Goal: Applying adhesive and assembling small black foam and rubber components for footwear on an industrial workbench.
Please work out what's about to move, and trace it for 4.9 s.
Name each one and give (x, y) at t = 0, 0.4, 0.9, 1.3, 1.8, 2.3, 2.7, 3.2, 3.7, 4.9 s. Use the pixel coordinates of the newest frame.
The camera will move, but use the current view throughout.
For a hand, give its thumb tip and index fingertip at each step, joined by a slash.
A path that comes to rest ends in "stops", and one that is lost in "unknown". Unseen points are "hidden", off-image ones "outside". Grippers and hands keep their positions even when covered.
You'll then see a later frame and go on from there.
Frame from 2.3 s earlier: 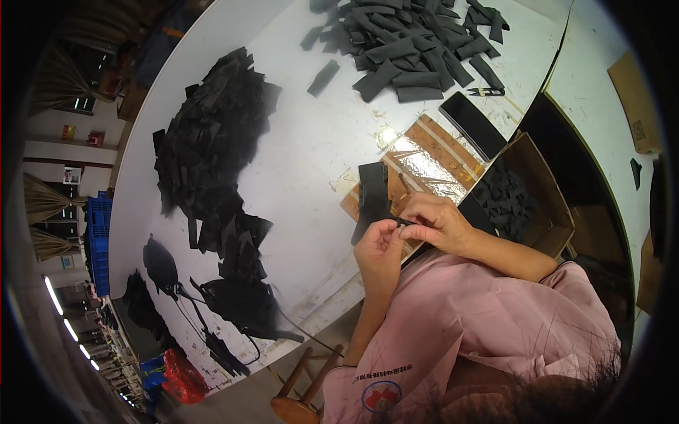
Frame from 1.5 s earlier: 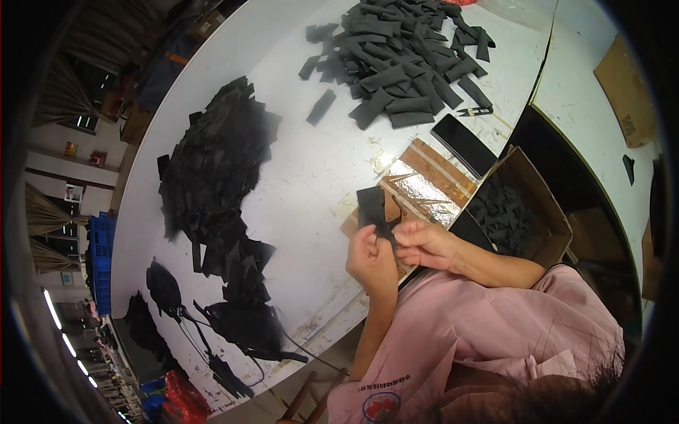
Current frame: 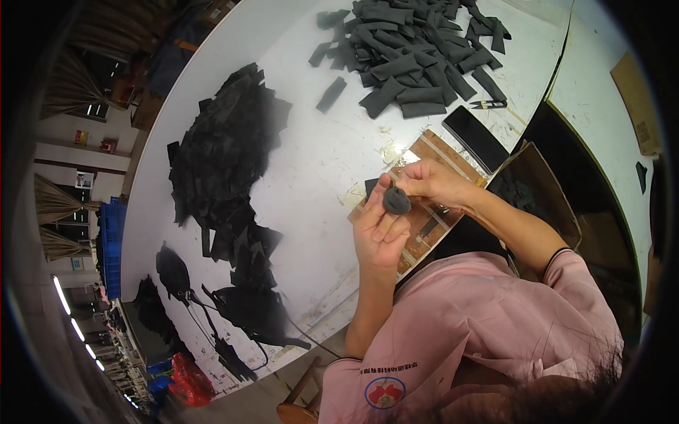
black fabric sleeve: hidden hidden hidden hidden hidden (376, 202) (354, 188) (360, 211) (366, 222) (372, 217)
left hand: (374, 197)/(380, 176) (386, 199)/(382, 183) (393, 207)/(393, 195) (413, 195)/(413, 189) (362, 212)/(367, 201) (365, 198)/(349, 192) (346, 186)/(342, 185) (345, 205)/(346, 201) (357, 222)/(354, 218) (351, 234)/(352, 232)
right hand: (395, 186)/(408, 195) (399, 188)/(407, 199) (406, 213)/(419, 202) (406, 209)/(416, 207) (401, 216)/(418, 206) (399, 129)/(415, 147) (411, 233)/(424, 240) (375, 230)/(379, 219) (368, 228)/(387, 228) (387, 228)/(402, 218)

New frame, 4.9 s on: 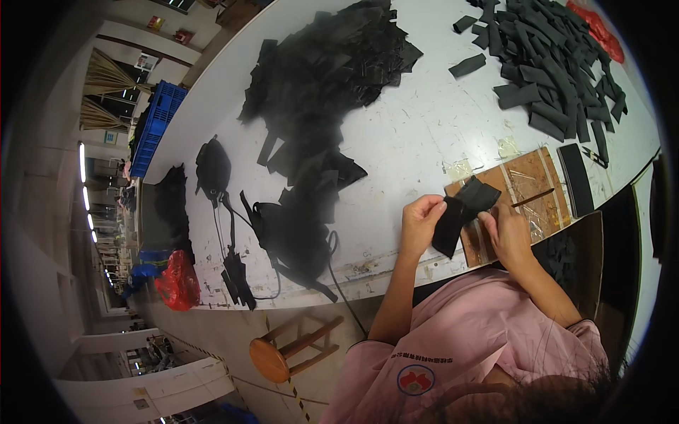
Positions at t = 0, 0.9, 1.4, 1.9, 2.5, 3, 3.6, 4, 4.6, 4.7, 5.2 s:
black fabric sleeve: (474, 198) (494, 211) (492, 219) (486, 222) (504, 237) (539, 218) (527, 204) (532, 201) (533, 196) (529, 197) (520, 197)
black fabric sleeve: (447, 233) (450, 212) stops
left hand: (444, 204)/(446, 202) (483, 209)/(482, 217) (496, 230)/(495, 227) (478, 222)/(472, 210) (495, 244)/(499, 225) (519, 199)/(523, 189) (523, 200)/(516, 180) (520, 195)/(523, 182) (533, 204)/(534, 200) (533, 203)/(532, 201) (500, 184)/(508, 181)
right hand: (481, 215)/(495, 213) (496, 233)/(505, 231) (498, 230)/(503, 221) (491, 224)/(494, 217) (510, 222)/(509, 234) (547, 196)/(543, 203) (523, 182)/(522, 196) (527, 190)/(524, 194) (520, 211)/(525, 204) (517, 209)/(522, 204) (512, 210)/(526, 208)

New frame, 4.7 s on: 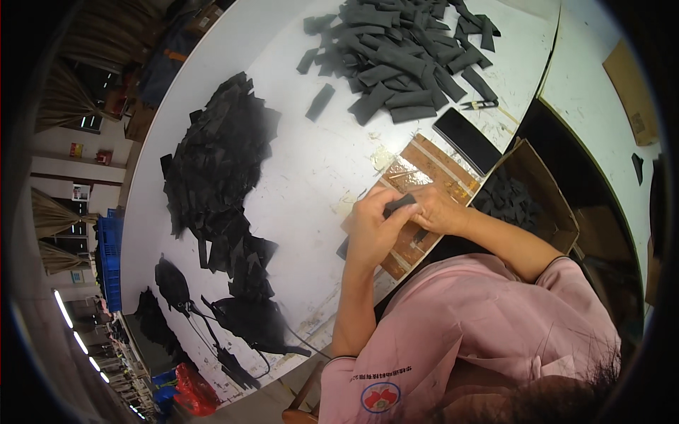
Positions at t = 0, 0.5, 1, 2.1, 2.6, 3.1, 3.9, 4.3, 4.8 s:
black fabric sleeve: (399, 205) (382, 215) (368, 150) hidden hidden hidden hidden hidden hidden
black fabric sleeve: hidden hidden (369, 226) (390, 242) (391, 239) (386, 244) (389, 244) (384, 249) (404, 276)
left hand: (408, 206)/(406, 204) (350, 220)/(359, 211) (351, 210)/(348, 202) (372, 244)/(373, 239) (374, 244)/(375, 243) (384, 244)/(384, 247) (390, 242)/(385, 241) (387, 252)/(379, 240) (409, 280)/(407, 249)
right hand: (398, 219)/(403, 209) (393, 222)/(410, 210) (377, 175)/(390, 183) (391, 247)/(394, 232) (393, 238)/(400, 230) (407, 244)/(410, 240) (396, 245)/(394, 239) (394, 242)/(396, 242) (401, 238)/(407, 245)

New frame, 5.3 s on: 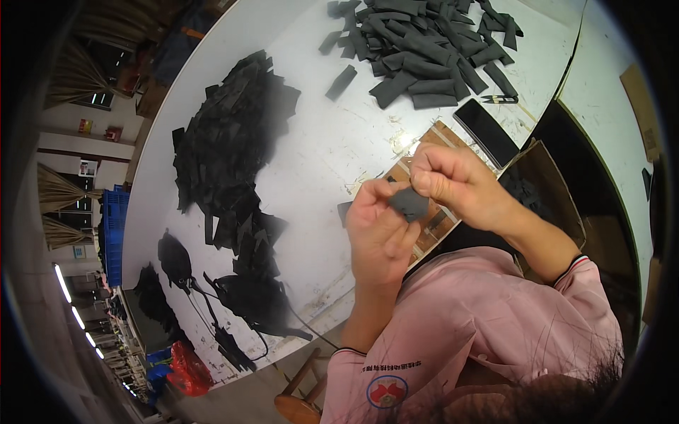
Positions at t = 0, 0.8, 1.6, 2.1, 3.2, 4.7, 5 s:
black fabric sleeve: (408, 204) (403, 189) (400, 193) (419, 182) (407, 70) stops
black fabric sleeve: (384, 194) (384, 194) hidden hidden (383, 189) (425, 246) (423, 247)
left hand: (395, 204)/(391, 193) (384, 187)/(390, 172) (390, 192)/(392, 187) (428, 187)/(423, 181) (378, 184)/(376, 179) (399, 246)/(403, 239) (400, 251)/(402, 242)
right hand: (416, 180)/(418, 188) (409, 173)/(420, 186) (415, 197)/(416, 176) (420, 200)/(425, 195) (427, 194)/(437, 203) (428, 239)/(429, 230) (425, 240)/(427, 231)

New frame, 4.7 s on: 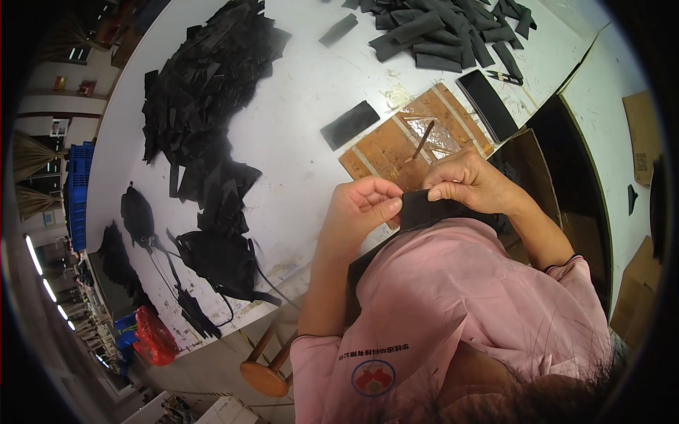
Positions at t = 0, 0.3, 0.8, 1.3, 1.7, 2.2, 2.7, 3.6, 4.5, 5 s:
black fabric sleeve: (421, 209) (417, 210) (405, 175) (375, 164) (381, 164) (407, 190) (396, 200) (394, 132) (405, 146) (384, 149)
left hand: (398, 204)/(400, 197) (396, 211)/(398, 201) (389, 202)/(386, 199) (382, 199)/(373, 191) (374, 191)/(365, 176) (390, 197)/(383, 183) (385, 192)/(373, 185) (371, 132)/(378, 108) (392, 134)/(401, 107) (367, 131)/(376, 113)
right hand: (430, 200)/(430, 191) (426, 201)/(427, 192) (401, 215)/(405, 189) (396, 190)/(402, 187) (394, 183)/(398, 194) (420, 187)/(420, 186) (414, 192)/(416, 192) (410, 111)/(418, 131) (413, 112)/(423, 131) (404, 117)/(414, 137)

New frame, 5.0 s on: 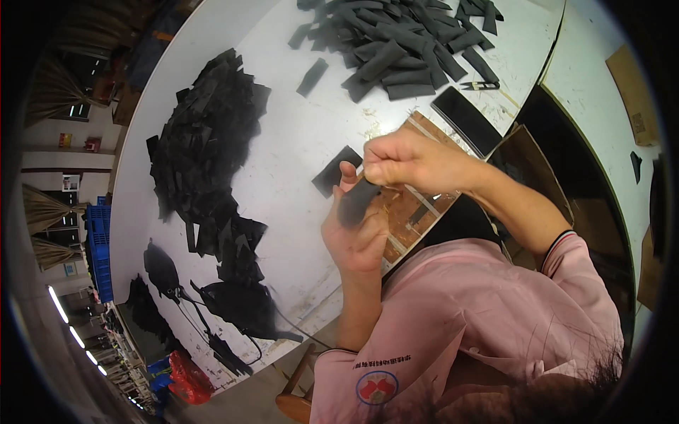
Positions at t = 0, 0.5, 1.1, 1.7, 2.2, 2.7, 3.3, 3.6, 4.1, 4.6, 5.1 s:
black fabric sleeve: (358, 201) (394, 192) (378, 187) (391, 186) (386, 188) (383, 188) (389, 184) (386, 188) (381, 184) (388, 182) (394, 186)
left hand: (341, 187)/(346, 169) (380, 199)/(370, 174) (368, 194)/(366, 192) (375, 192)/(375, 192) (373, 190)/(372, 189) (373, 189)/(372, 187) (373, 188)/(372, 187) (371, 190)/(372, 190) (379, 190)/(377, 182) (396, 186)/(389, 174) (394, 185)/(391, 175)
right hand: (368, 172)/(384, 185) (413, 184)/(416, 172) (396, 195)/(405, 180) (393, 203)/(402, 188) (396, 200)/(408, 186) (396, 197)/(407, 188) (394, 198)/(399, 186) (394, 202)/(403, 188) (394, 198)/(410, 188) (394, 197)/(399, 187) (398, 196)/(404, 184)

